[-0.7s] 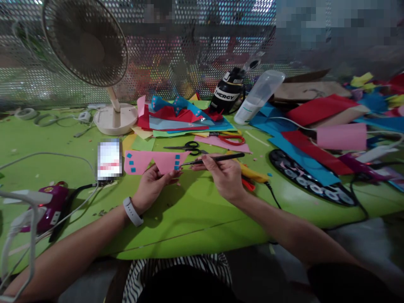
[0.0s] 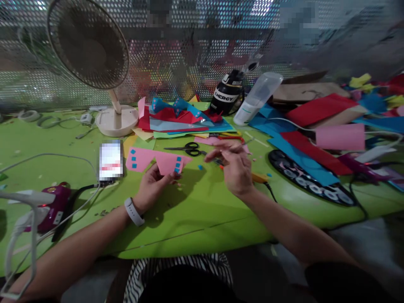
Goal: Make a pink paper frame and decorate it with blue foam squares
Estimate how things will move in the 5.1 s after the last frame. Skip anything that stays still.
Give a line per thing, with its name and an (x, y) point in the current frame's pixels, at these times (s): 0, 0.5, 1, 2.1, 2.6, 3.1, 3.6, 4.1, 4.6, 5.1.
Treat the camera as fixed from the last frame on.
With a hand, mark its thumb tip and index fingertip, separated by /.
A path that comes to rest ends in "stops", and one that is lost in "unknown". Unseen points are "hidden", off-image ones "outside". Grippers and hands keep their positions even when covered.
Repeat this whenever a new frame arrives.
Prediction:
pink paper frame with blue squares: (156, 160) (160, 161) (159, 160) (197, 109) stops
black tweezers: (220, 157) (198, 162) (190, 164) (211, 122) (256, 135) hidden hidden hidden hidden hidden
stack of colored paper sheets: (182, 123) (182, 123) (182, 123) (182, 123) (182, 123) (182, 123) (182, 123) (182, 123) (175, 119) (172, 118)
left hand: (178, 174)/(174, 168) (180, 180)/(179, 171) (180, 179)/(176, 171) (168, 166)/(170, 162) (165, 162)/(166, 158) (162, 148)/(162, 144) (170, 114)/(173, 110) (160, 131)/(161, 129) (160, 124)/(163, 124) (158, 123)/(162, 120)
right hand: (220, 150)/(210, 150) (184, 172)/(187, 175) (175, 173)/(183, 178) (211, 128)/(212, 126) (245, 138)/(247, 147) (246, 143)/(249, 146) (242, 148)/(243, 149) (214, 135)/(213, 136) (185, 130)/(183, 133) (179, 131)/(179, 131)

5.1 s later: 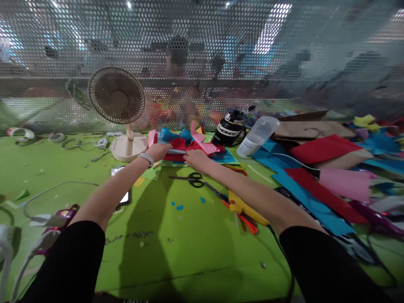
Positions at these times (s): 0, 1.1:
pink paper frame with blue squares: (201, 143) (201, 134)
right hand: (186, 160)/(187, 159) (188, 152)/(184, 150)

